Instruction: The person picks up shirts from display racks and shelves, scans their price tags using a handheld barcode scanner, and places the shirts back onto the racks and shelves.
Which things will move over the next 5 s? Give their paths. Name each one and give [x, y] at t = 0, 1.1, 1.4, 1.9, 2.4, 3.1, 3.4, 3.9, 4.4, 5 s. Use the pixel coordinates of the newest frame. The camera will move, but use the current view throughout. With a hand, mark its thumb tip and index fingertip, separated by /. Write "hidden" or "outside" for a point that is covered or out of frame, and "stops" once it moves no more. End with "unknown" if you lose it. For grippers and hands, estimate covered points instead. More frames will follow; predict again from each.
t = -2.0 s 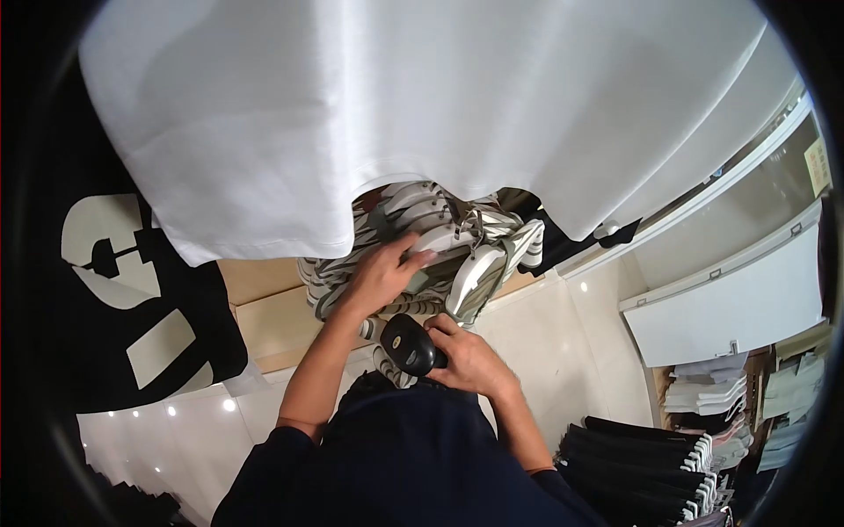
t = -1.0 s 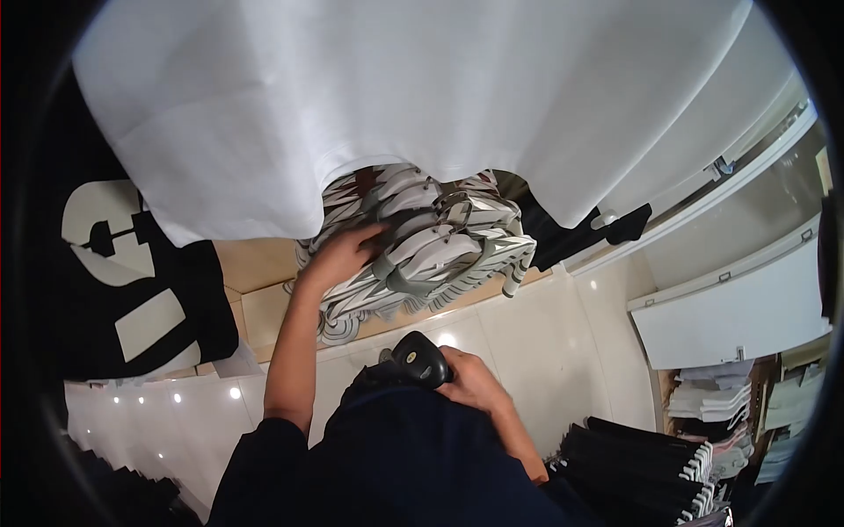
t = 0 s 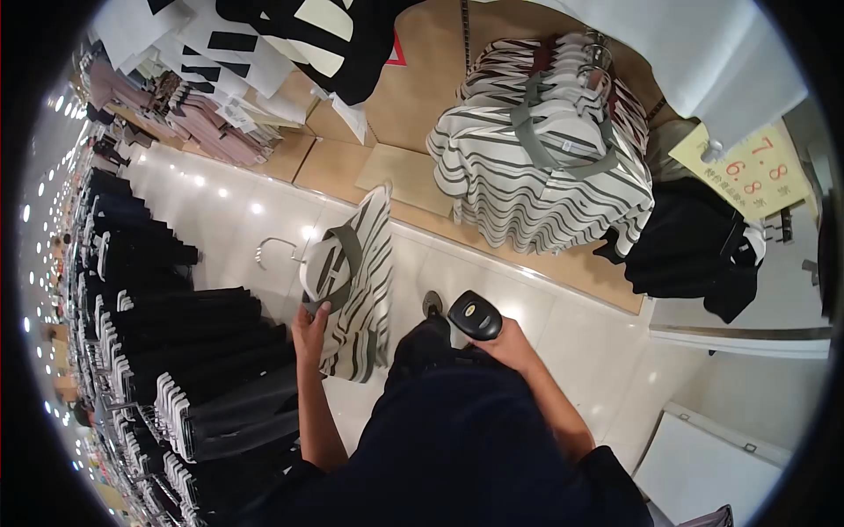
black handheld barcode scanner: [475, 318] [556, 330] [550, 330] [558, 290] [545, 264] [527, 310] [541, 310] [520, 238] [474, 133] [487, 175]
green-striped white polo shirt on hanger: [356, 290] [442, 220] [430, 213] [470, 260] [531, 288] [435, 225] [418, 272] [388, 248] [386, 169] [466, 160]
left hand: [327, 304]/[323, 300] [244, 289]/[244, 242] [232, 257]/[243, 230] [410, 285]/[400, 271] [480, 302]/[485, 286] [450, 286]/[437, 267] [379, 276]/[367, 264] [381, 228]/[371, 209] [378, 154]/[369, 142] [468, 159]/[471, 149]
right hand: [471, 339]/[474, 321] [547, 330]/[538, 325] [543, 336]/[534, 327] [537, 312]/[541, 302] [536, 289]/[547, 270] [521, 334]/[516, 344] [524, 331]/[523, 338] [519, 263]/[531, 228] [494, 155]/[503, 137] [508, 199]/[520, 185]

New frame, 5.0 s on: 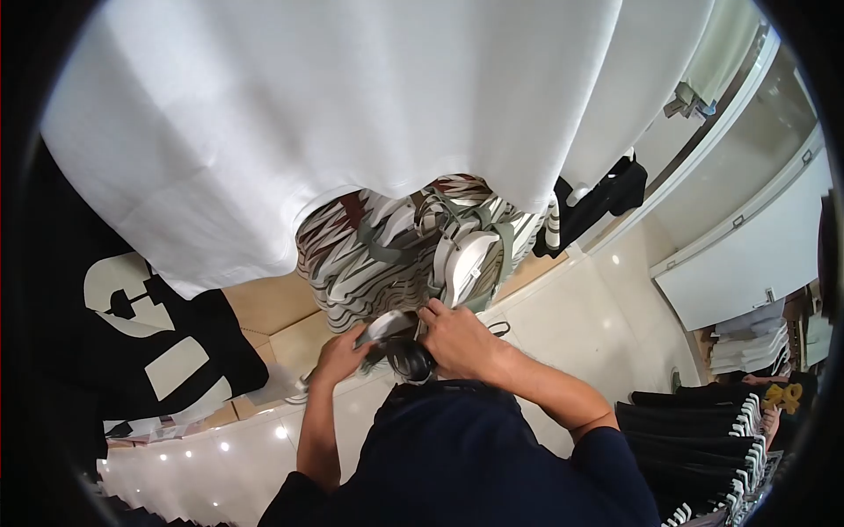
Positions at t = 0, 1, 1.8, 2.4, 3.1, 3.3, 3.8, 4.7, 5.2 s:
black handheld barcode scanner: [409, 358] [415, 371] [479, 364] [534, 404] [593, 421] [616, 416] [665, 414] [713, 407] [536, 371]
green-striped white polo shirt on hanger: [373, 345] [394, 291] hidden hidden hidden hidden hidden hidden hidden
green-striped white polo shirt on hanger: hidden [373, 254] [393, 385] [403, 431] [563, 402] [577, 394] [579, 400] [508, 390] [400, 418]
left hand: [374, 342]/[364, 327] [373, 259]/[375, 229] [354, 282]/[358, 264] [392, 434]/[387, 425] [526, 449]/[510, 430] [546, 443]/[528, 422] [550, 438]/[529, 414] outside/[347, 503] outside
right hand: [441, 360]/[438, 341] [437, 379]/[425, 355] [485, 380]/[488, 363] [541, 419]/[538, 400] [589, 435]/[589, 419] [604, 429]/[606, 419] [650, 423]/[652, 413] [698, 417]/[703, 395] [531, 374]/[522, 372]

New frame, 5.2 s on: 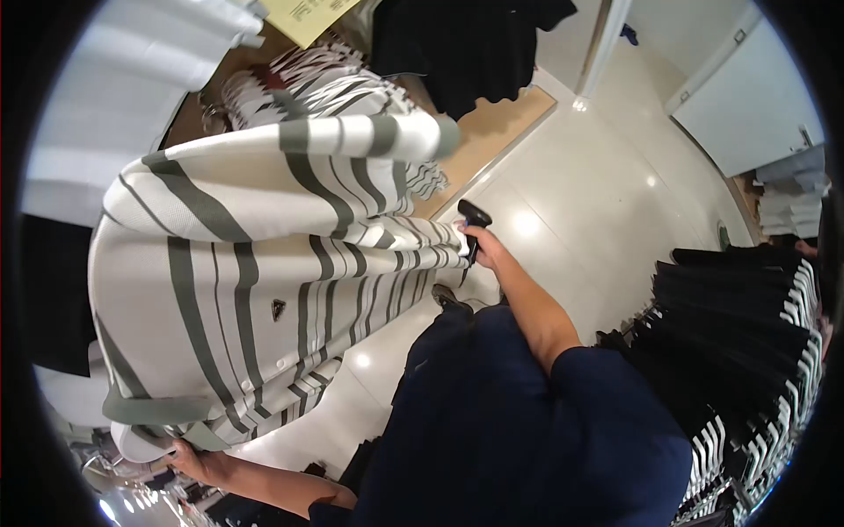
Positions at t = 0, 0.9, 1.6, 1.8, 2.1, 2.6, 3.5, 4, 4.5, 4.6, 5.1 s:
black handheld barcode scanner: [473, 220] [288, 398] [311, 330] [319, 302] [334, 258] [205, 212] [246, 211] [249, 213] [343, 247] [354, 251] [351, 248]
green-striped white polo shirt on hanger: [270, 283] [305, 302] [265, 307] [285, 311] [295, 315] [276, 330] [240, 145] hidden hidden hidden hidden
green-striped white polo shirt on hanger: hidden hidden hidden hidden hidden hidden hidden [226, 154] [248, 145] [253, 138] [292, 228]
left hand: [174, 437]/[156, 424] [283, 329]/[294, 315] [269, 316]/[266, 307] [276, 312]/[271, 303] [274, 328]/[267, 325] [255, 313]/[246, 307] [237, 146]/[238, 132] [232, 169]/[231, 154] [244, 155]/[245, 135] [249, 147]/[249, 126] [266, 189]/[264, 177]
right hand: [464, 225]/[458, 224] [291, 385]/[284, 380] [313, 355]/[321, 345] [315, 326]/[328, 319] [328, 282]/[342, 271] [225, 215]/[223, 198] [262, 221]/[264, 203] [264, 222]/[263, 204] [338, 264]/[347, 247] [348, 267]/[359, 252] [351, 266]/[359, 250]

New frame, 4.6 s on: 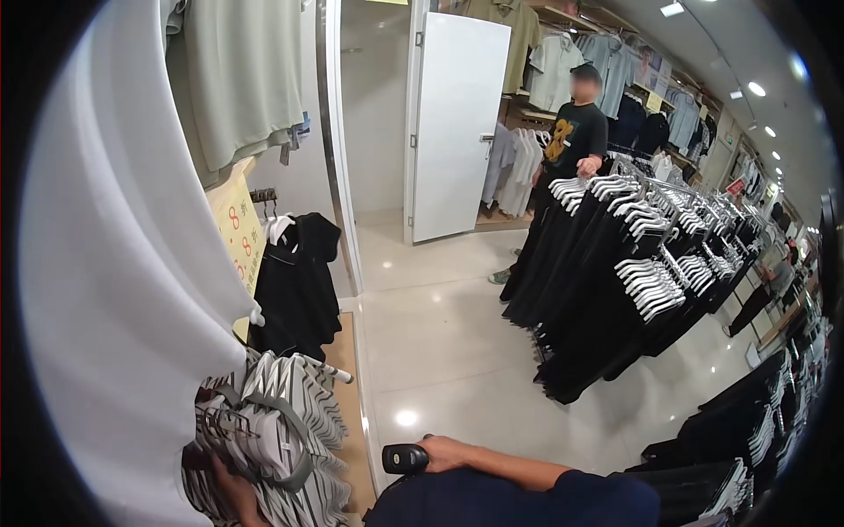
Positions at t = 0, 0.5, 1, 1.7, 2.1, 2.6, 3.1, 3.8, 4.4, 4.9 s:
black handheld barcode scanner: [405, 458] [399, 464] [425, 436] [463, 379] [438, 378] [400, 376] [431, 321] [469, 351] [459, 365] [405, 444]
green-striped white polo shirt on hanger: [227, 461] [327, 520] outside [444, 471] [390, 478] [408, 499] [442, 415] [433, 383] [424, 444] outside
left hand: [232, 470]/[213, 453] [271, 508]/[256, 501] outside outside outside outside [445, 444]/[427, 451] [445, 384]/[438, 385] [444, 463]/[430, 474] outside
right hand: [416, 468]/[408, 458] [414, 470]/[403, 461] [445, 437]/[432, 432] [473, 388]/[474, 387] [434, 378]/[432, 388] [399, 387]/[395, 390] [446, 344]/[425, 336] [483, 361]/[483, 364] [467, 372]/[464, 380] [425, 446]/[403, 443]

